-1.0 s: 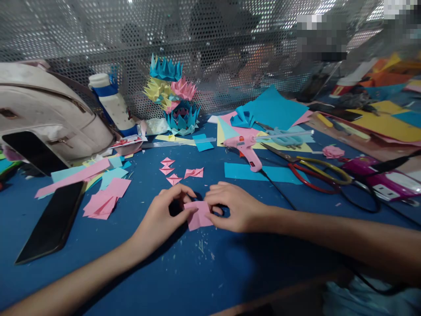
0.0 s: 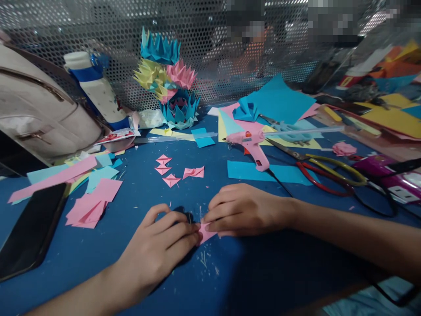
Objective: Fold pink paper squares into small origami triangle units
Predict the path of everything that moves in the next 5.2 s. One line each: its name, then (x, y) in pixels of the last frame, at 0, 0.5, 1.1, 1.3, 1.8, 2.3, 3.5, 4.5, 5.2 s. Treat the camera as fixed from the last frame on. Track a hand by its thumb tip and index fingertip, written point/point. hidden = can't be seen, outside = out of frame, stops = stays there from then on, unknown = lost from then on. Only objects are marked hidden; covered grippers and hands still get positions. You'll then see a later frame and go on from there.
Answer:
small pink folding paper: (206, 233) (206, 233) (206, 231) (205, 233) (205, 232) (203, 232) (207, 235) (200, 224) (210, 232)
left hand: (191, 240)/(204, 236) (193, 243)/(203, 238) (192, 243)/(206, 235) (192, 240)/(202, 234) (194, 238)/(203, 235) (196, 266)/(205, 248) (205, 251)/(200, 239) (197, 214)/(195, 209) (195, 246)/(207, 234)
right hand: (221, 236)/(207, 230) (222, 238)/(208, 232) (223, 237)/(210, 233) (223, 236)/(210, 231) (222, 236)/(212, 234) (216, 235)/(205, 230) (212, 241)/(210, 220) (210, 228)/(220, 230) (204, 218)/(211, 214)

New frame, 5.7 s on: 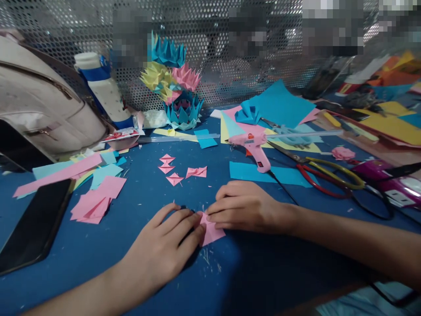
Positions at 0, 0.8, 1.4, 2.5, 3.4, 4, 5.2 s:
small pink folding paper: (211, 229) (210, 229) (210, 229) (216, 227) (221, 238) stops
left hand: (197, 235)/(206, 226) (198, 236)/(208, 226) (198, 235)/(208, 224) (212, 219)/(210, 221) (209, 248)/(218, 235) (207, 245)/(217, 235) (204, 247)/(215, 236)
right hand: (218, 225)/(209, 222) (216, 222)/(210, 222) (210, 220)/(203, 217) (213, 213)/(218, 215) (217, 223)/(221, 223) (224, 232)/(219, 227) (227, 233)/(223, 229)

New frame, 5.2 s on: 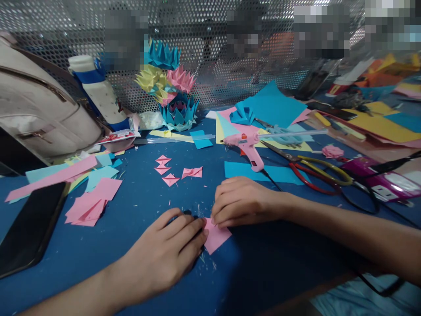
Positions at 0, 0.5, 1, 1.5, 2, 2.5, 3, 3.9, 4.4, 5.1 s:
small pink folding paper: (215, 235) (215, 236) (215, 236) (215, 236) (216, 234) (214, 235) (215, 237) (214, 222) (216, 222) (212, 223)
left hand: (199, 245)/(210, 234) (198, 249)/(212, 233) (199, 250)/(210, 234) (196, 246)/(216, 230) (194, 246)/(213, 230) (210, 223)/(208, 216) (209, 227)/(204, 223) (204, 210)/(198, 223) (212, 218)/(194, 234) (205, 253)/(209, 233)
right hand: (221, 230)/(218, 227) (221, 231)/(216, 228) (220, 231)/(217, 227) (220, 231)/(217, 228) (222, 233)/(239, 232) (210, 215)/(216, 216) (212, 233)/(216, 220) (206, 209)/(209, 212) (207, 211)/(210, 213) (206, 214)/(211, 211)

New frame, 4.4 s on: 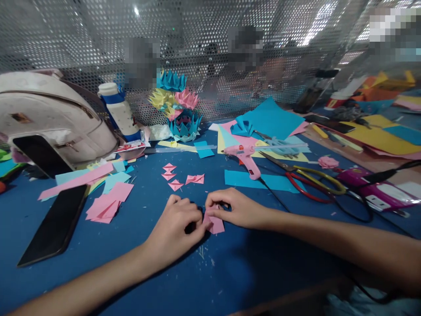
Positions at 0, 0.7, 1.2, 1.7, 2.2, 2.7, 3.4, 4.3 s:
left hand: (210, 218)/(195, 232) (204, 247)/(208, 232) (201, 244)/(209, 226) (196, 241)/(207, 225) (195, 239)/(207, 226) (196, 241)/(209, 223) (190, 238)/(210, 222) (193, 238)/(209, 227)
right hand: (206, 213)/(209, 215) (206, 216)/(211, 214) (209, 216)/(208, 213) (214, 219)/(208, 217) (213, 218)/(209, 218) (212, 220)/(209, 217) (216, 219)/(223, 221) (213, 213)/(213, 216)

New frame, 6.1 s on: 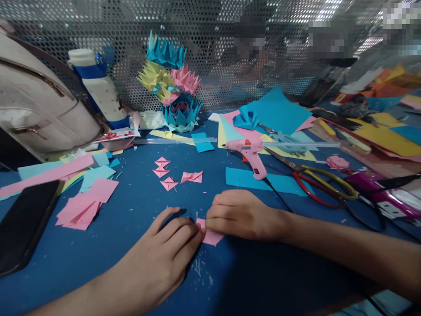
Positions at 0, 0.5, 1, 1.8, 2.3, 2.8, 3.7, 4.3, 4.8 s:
left hand: (189, 251)/(209, 233) (190, 250)/(208, 233) (189, 251)/(208, 233) (185, 251)/(206, 234) (189, 254)/(207, 236) (187, 253)/(202, 237) (185, 254)/(202, 237) (186, 254)/(201, 238) (190, 254)/(208, 233)
right hand: (214, 219)/(208, 223) (214, 226)/(209, 223) (211, 227)/(206, 223) (215, 227)/(214, 222) (212, 226)/(210, 225) (211, 231)/(208, 224) (213, 224)/(208, 226) (214, 224)/(208, 227) (218, 226)/(222, 230)

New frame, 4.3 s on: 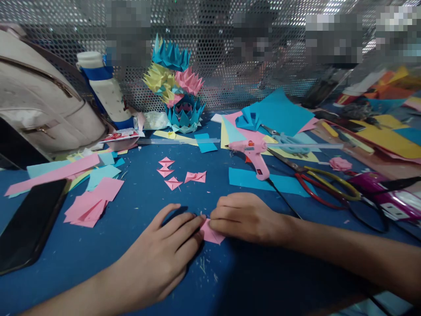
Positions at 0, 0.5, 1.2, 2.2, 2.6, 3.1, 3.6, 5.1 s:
small pink folding paper: (212, 232) (215, 231) (214, 234) (177, 213) (172, 210) (193, 231) (197, 223) (197, 222)
left hand: (191, 252)/(206, 236) (195, 252)/(212, 231) (211, 221)/(206, 220) (178, 214)/(174, 209) (174, 209)/(176, 202) (183, 266)/(192, 244) (199, 278)/(202, 236) (187, 256)/(195, 229)
right hand: (219, 223)/(212, 226) (222, 225)/(226, 230) (222, 225)/(219, 223) (176, 218)/(180, 216) (172, 212)/(175, 203) (193, 221)/(192, 218) (196, 212)/(194, 214) (201, 220)/(201, 215)

